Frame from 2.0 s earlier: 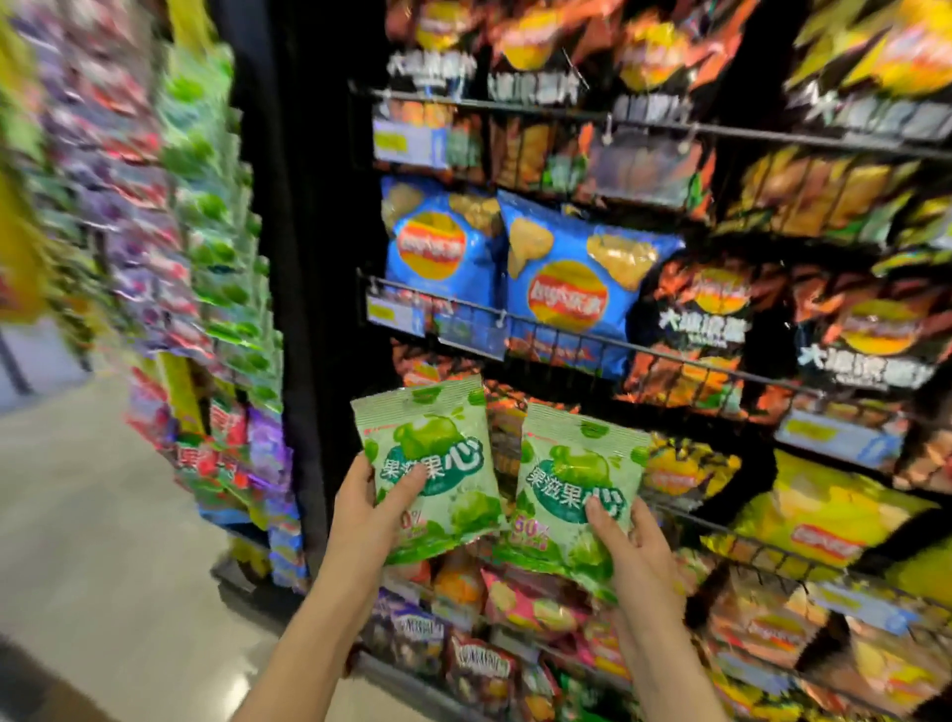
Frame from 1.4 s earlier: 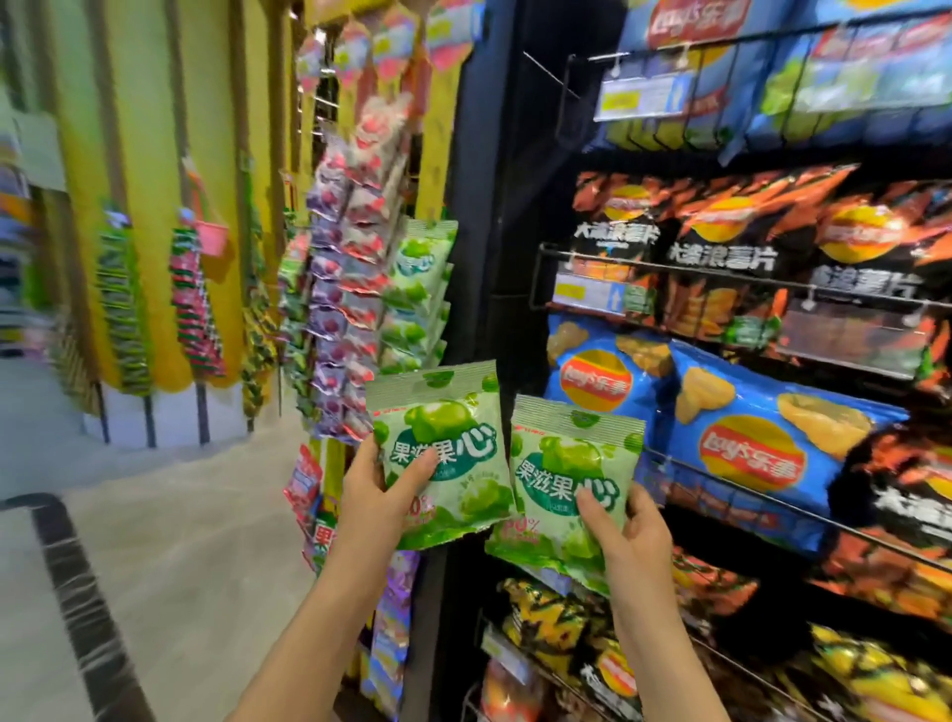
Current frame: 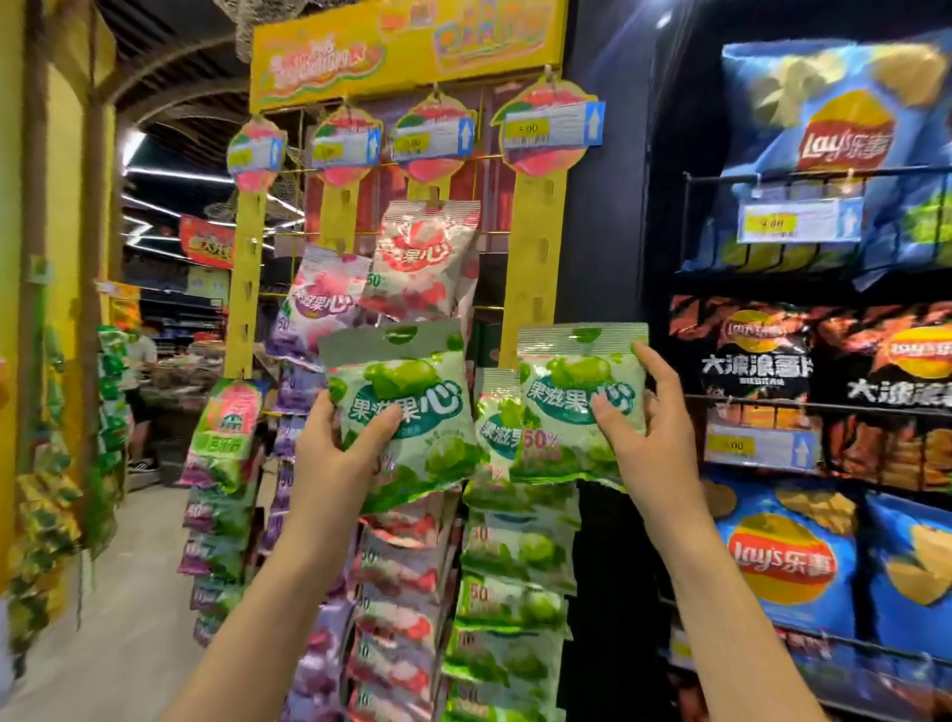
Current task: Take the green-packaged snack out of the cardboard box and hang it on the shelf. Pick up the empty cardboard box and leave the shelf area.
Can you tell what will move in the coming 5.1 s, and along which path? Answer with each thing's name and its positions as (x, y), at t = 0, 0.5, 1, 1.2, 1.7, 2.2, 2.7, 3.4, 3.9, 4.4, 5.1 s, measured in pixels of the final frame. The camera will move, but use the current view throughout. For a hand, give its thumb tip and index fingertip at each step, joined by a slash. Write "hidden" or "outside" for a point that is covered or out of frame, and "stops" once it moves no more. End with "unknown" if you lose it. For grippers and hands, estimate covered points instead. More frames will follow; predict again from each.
green snack bag: (402, 411) (406, 338) (394, 342) (391, 346) (446, 310) (529, 288) (539, 299) (534, 315) (530, 318) (530, 318) hidden
green snack bag: (577, 403) (534, 344) (538, 378) (535, 382) (537, 399) (537, 399) (537, 399) (537, 399) (537, 399) (537, 399) hidden
left hand: (393, 399)/(347, 365) (412, 333)/(396, 316) (400, 335)/(389, 315) (401, 336)/(393, 318) (445, 298)/(402, 244) (524, 275)/(495, 234) (532, 285)/(507, 248) (516, 322)/(502, 287) (492, 472)/(490, 454) outside outside
right hand: (591, 391)/(627, 336) (553, 327)/(581, 274) (556, 362)/(590, 313) (555, 366)/(590, 319) (619, 346)/(649, 289) (613, 373)/(633, 274) (611, 373)/(630, 273) (613, 374)/(628, 301) (622, 480)/(640, 436) outside unknown

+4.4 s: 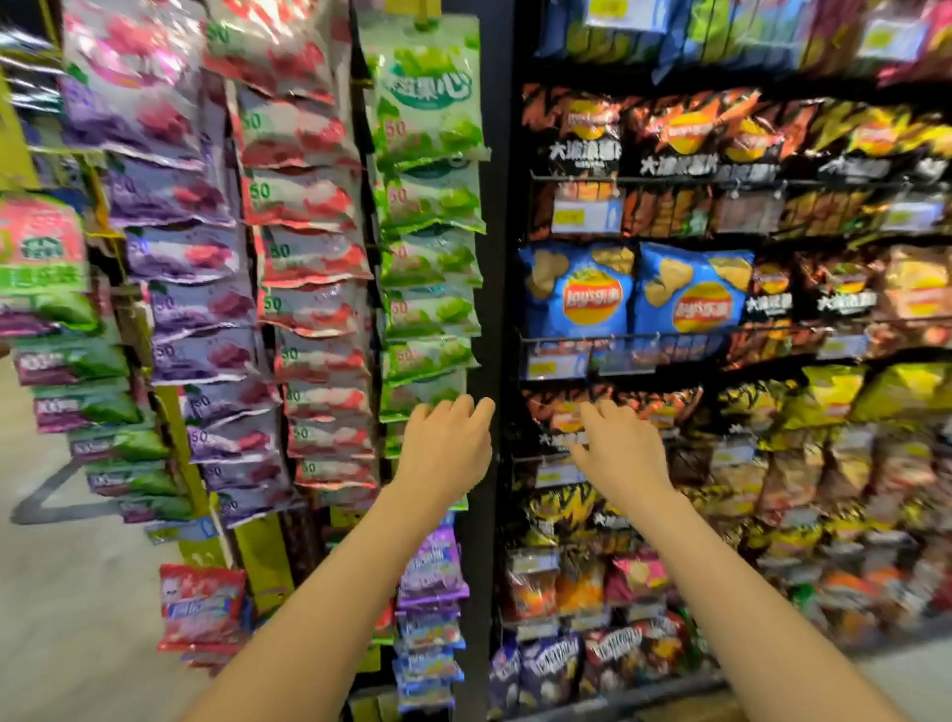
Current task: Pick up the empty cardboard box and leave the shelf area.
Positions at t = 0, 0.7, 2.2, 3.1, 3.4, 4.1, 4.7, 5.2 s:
left hand: (475, 444)/(474, 428) (716, 598)/(706, 569) outside outside outside (755, 692)/(745, 633) (843, 550)/(844, 490) outside
right hand: (569, 431)/(577, 406) (844, 631)/(833, 596) outside outside outside outside outside outside

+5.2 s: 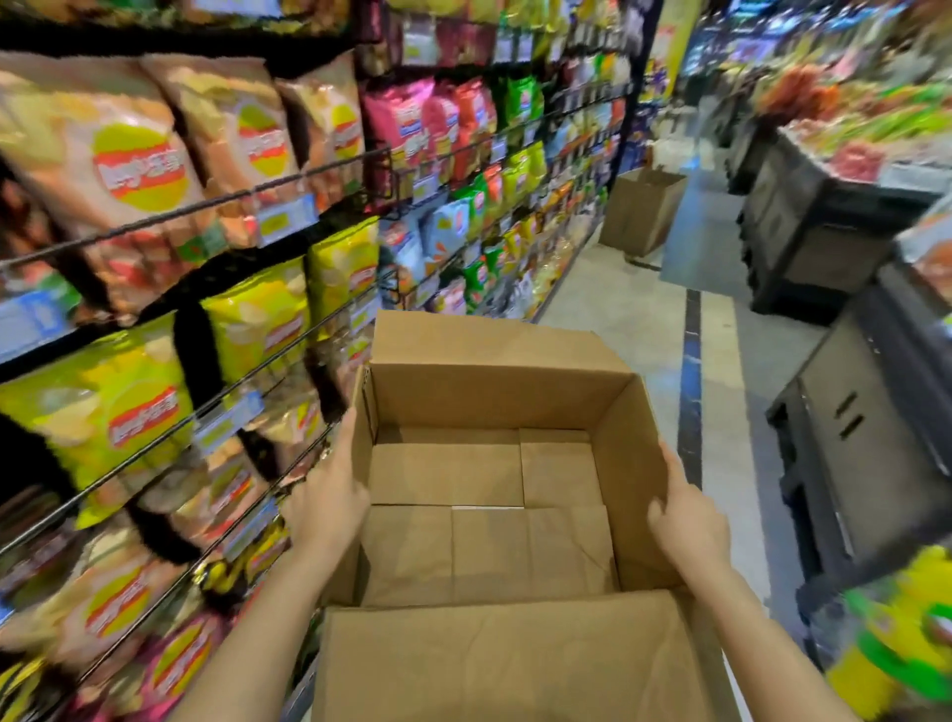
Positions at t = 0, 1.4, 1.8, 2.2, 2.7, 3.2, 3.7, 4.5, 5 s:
open cardboard box: (503, 506) (685, 246) (707, 233) (748, 207) (761, 202) (778, 184) (805, 188) (887, 203) outside
left hand: (348, 478)/(340, 398) (605, 223)/(615, 184) (636, 214)/(645, 180) (683, 191)/(692, 160) (705, 186)/(714, 160) (732, 167)/(742, 144) (764, 170)/(776, 150) (864, 182)/(882, 165) (937, 199)/outside
right hand: (661, 498)/(671, 434) (787, 266)/(806, 231) (795, 251)/(814, 220) (830, 221)/(848, 195) (834, 217)/(850, 192) (844, 199)/(861, 177) (869, 204)/(884, 188) (938, 223)/outside outside

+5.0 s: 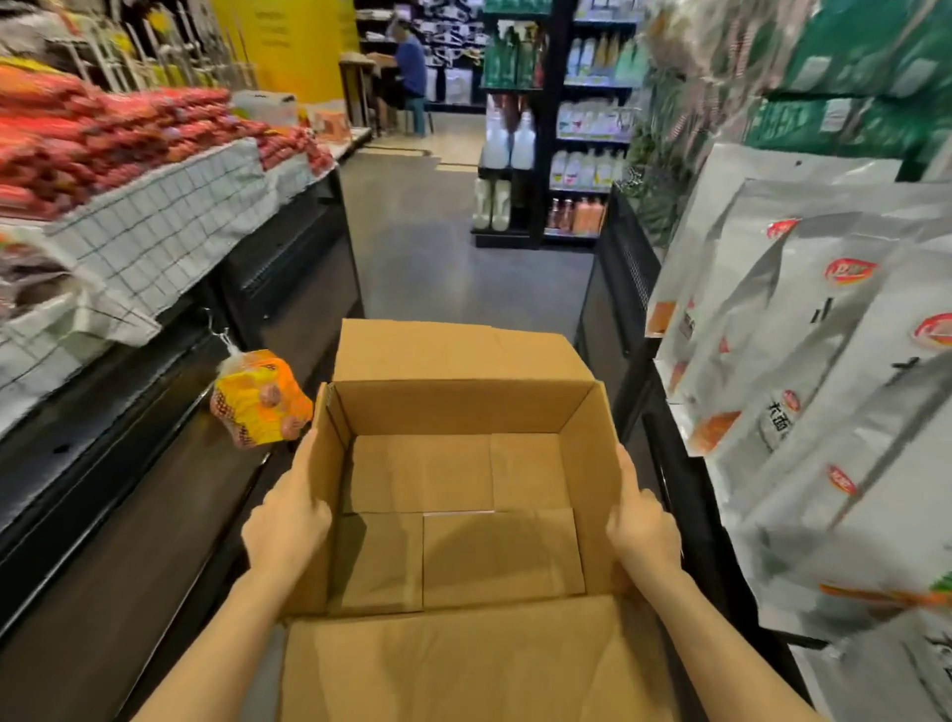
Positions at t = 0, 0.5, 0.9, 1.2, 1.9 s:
open cardboard box: (464, 511) (492, 405) (507, 416) (507, 472) (509, 520)
left hand: (314, 491)/(306, 412) (393, 392)/(394, 344) (429, 407)/(430, 374) (443, 465)/(444, 435) (456, 508)/(456, 481)
right hand: (615, 490)/(628, 435) (599, 417)/(606, 376) (587, 429)/(598, 396) (571, 474)/(582, 452) (571, 532)/(582, 508)

